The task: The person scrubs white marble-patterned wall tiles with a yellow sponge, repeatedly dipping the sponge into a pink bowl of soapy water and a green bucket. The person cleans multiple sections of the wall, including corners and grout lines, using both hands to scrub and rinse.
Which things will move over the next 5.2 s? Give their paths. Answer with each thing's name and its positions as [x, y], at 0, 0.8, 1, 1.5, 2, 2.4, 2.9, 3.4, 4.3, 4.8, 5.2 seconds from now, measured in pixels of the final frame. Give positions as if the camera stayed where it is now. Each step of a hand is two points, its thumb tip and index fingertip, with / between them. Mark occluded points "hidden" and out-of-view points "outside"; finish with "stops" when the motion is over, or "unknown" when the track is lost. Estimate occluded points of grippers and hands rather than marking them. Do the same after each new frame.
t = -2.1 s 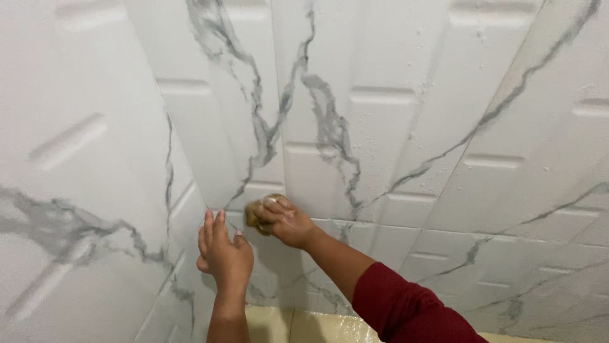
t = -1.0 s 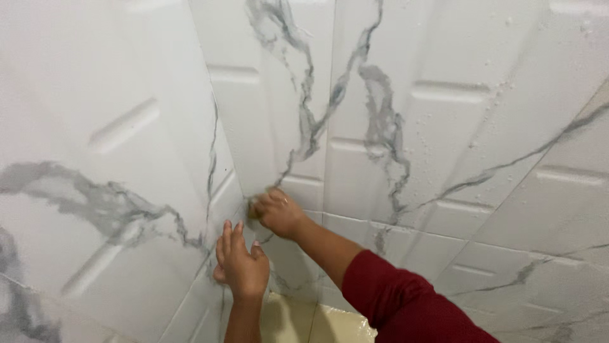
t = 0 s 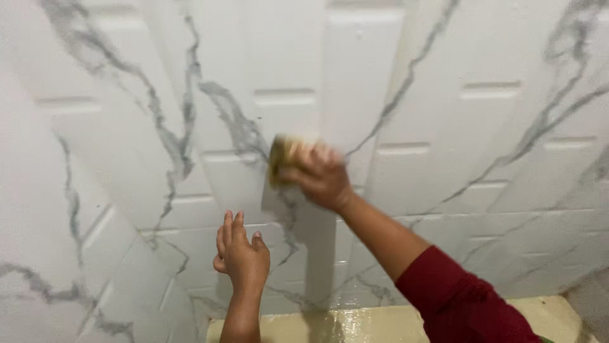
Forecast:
yellow sponge: [285, 161] [522, 108] [430, 142] [364, 150] [377, 48] [381, 147] [542, 94] [387, 225] outside outside outside
left hand: [256, 237]/[241, 215] [311, 182]/[296, 147] [322, 170]/[299, 136] [332, 182]/[298, 142] [331, 183]/[297, 144] [332, 184]/[298, 143] [330, 183]/[306, 145] [364, 239]/[351, 203] outside/[401, 342] outside outside
right hand: [294, 169]/[283, 172] [479, 131]/[529, 108] [416, 167]/[436, 148] [370, 162]/[364, 157] [375, 79]/[380, 53] [389, 152]/[391, 151] [504, 109]/[552, 96] [393, 240]/[391, 226] outside outside outside

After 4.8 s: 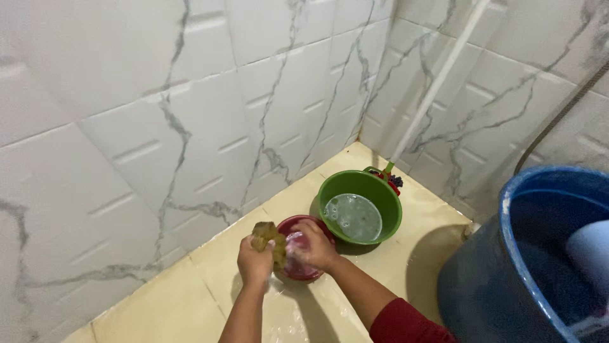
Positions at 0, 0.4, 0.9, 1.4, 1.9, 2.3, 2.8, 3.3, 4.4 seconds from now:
yellow sponge: [269, 241] [264, 239] [259, 247] [236, 269] [167, 316] [158, 336] [88, 335] [90, 302] outside
dark pink plastic bowl: [302, 248] [301, 244] [296, 244] [243, 252] [175, 305] [125, 336] [161, 291] [223, 261] hidden
left hand: [273, 241]/[257, 236] [265, 240]/[253, 233] [262, 247]/[249, 241] [236, 269]/[224, 260] [191, 323]/[153, 295] [171, 337]/[155, 321] [96, 337]/[80, 328] [99, 305]/[80, 291] outside
right hand: [292, 250]/[294, 227] [318, 246]/[319, 238] [311, 254]/[315, 253] [271, 242]/[271, 228] [208, 272]/[209, 266] [161, 294]/[161, 290] [178, 284]/[177, 274] [232, 257]/[237, 245] outside

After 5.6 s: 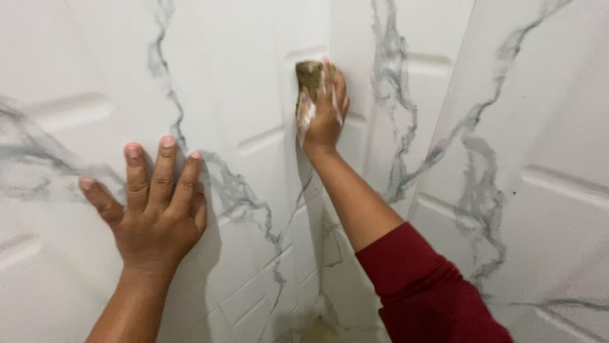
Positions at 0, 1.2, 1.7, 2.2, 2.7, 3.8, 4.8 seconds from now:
yellow sponge: [311, 84] [267, 188] [238, 24] [287, 235] [303, 88] [332, 126] [326, 239]
left hand: [193, 182]/[195, 149] [272, 197]/[268, 165] [257, 57]/[259, 47] [283, 236]/[290, 224] [294, 103]/[307, 90] [334, 130]/[338, 121] [330, 251]/[332, 241]
right hand: [307, 97]/[324, 66] [298, 188]/[279, 179] [335, 149]/[332, 117] [325, 183]/[326, 146] [344, 228]/[335, 205] [359, 226]/[351, 201] [344, 254]/[340, 232]

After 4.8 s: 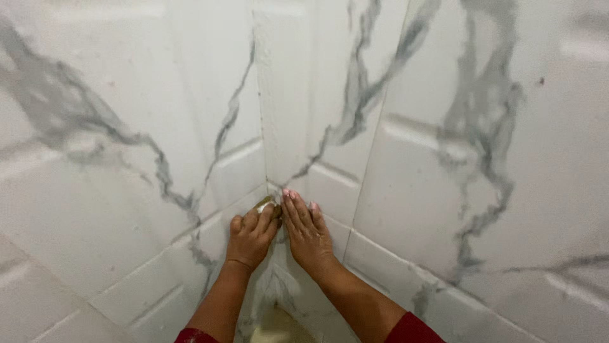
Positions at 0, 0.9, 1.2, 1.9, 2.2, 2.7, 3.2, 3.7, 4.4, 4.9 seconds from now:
yellow sponge: [267, 209] [273, 260] [275, 273] [266, 236] [243, 188] outside outside [84, 189] [155, 279] [119, 260]
left hand: [273, 224]/[276, 211] [272, 275]/[276, 265] [268, 290]/[276, 276] [261, 251]/[268, 238] [239, 198]/[245, 191] outside outside [71, 190]/[87, 181] [136, 298]/[161, 277] [112, 257]/[98, 251]
right hand: [291, 226]/[285, 198] [293, 280]/[285, 257] [290, 288]/[283, 266] [289, 259]/[277, 233] [280, 236]/[273, 203] [225, 170]/[215, 120] [120, 91]/[122, 12] [192, 200]/[178, 154] [203, 247]/[197, 210] [148, 249]/[175, 216]

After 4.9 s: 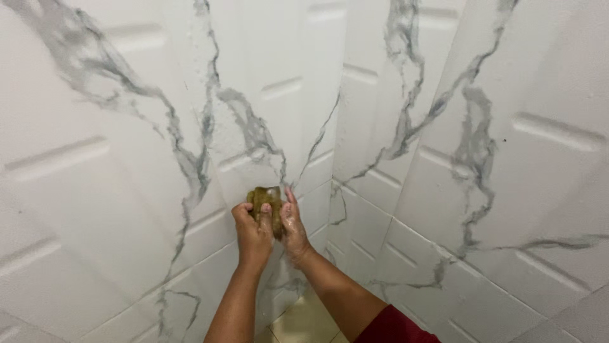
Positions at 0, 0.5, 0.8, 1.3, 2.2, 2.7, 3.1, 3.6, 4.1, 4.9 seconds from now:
yellow sponge: [266, 210] [261, 151] [275, 157] [263, 202] [198, 155] [181, 213] [41, 26] [116, 204] [98, 283] [95, 260]
left hand: [267, 207]/[256, 204] [171, 176]/[130, 153] [164, 174]/[122, 153] [167, 175]/[127, 155] [163, 197]/[148, 170] [131, 269]/[113, 238] [105, 271]/[73, 242] [20, 230]/outside [50, 298]/[11, 279] [94, 278]/[111, 260]
right hand: [284, 204]/[288, 191] [251, 155]/[272, 129] [270, 165]/[281, 144] [254, 211]/[268, 195] [191, 173]/[185, 155] [165, 236]/[151, 225] [71, 42]/[26, 15] [115, 221]/[81, 226] [92, 282]/[97, 249] [108, 185]/[78, 155]

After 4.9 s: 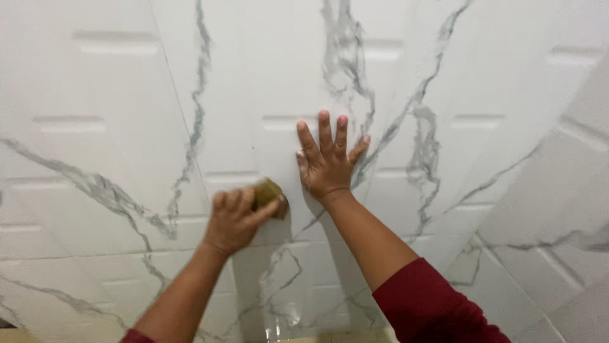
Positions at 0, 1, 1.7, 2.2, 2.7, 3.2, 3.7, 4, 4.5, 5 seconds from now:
yellow sponge: [268, 199] [255, 204] [273, 166] [208, 192] [97, 119] [176, 206] [140, 109] [164, 163] [183, 221] [109, 125]
left hand: [262, 211]/[277, 204] [249, 212]/[254, 205] [272, 176]/[275, 164] [203, 202]/[208, 196] [121, 150]/[91, 116] [177, 215]/[178, 202] [157, 132]/[140, 101] [181, 172]/[165, 158] [189, 235]/[183, 218] [131, 155]/[109, 121]
right hand: [302, 151]/[300, 123] [301, 153]/[302, 127] [301, 157]/[303, 130] [294, 160]/[301, 136] [219, 188]/[216, 160] [206, 188]/[196, 161] [203, 174]/[199, 147] [214, 175]/[197, 148] [215, 200]/[197, 177] [220, 204]/[200, 181]

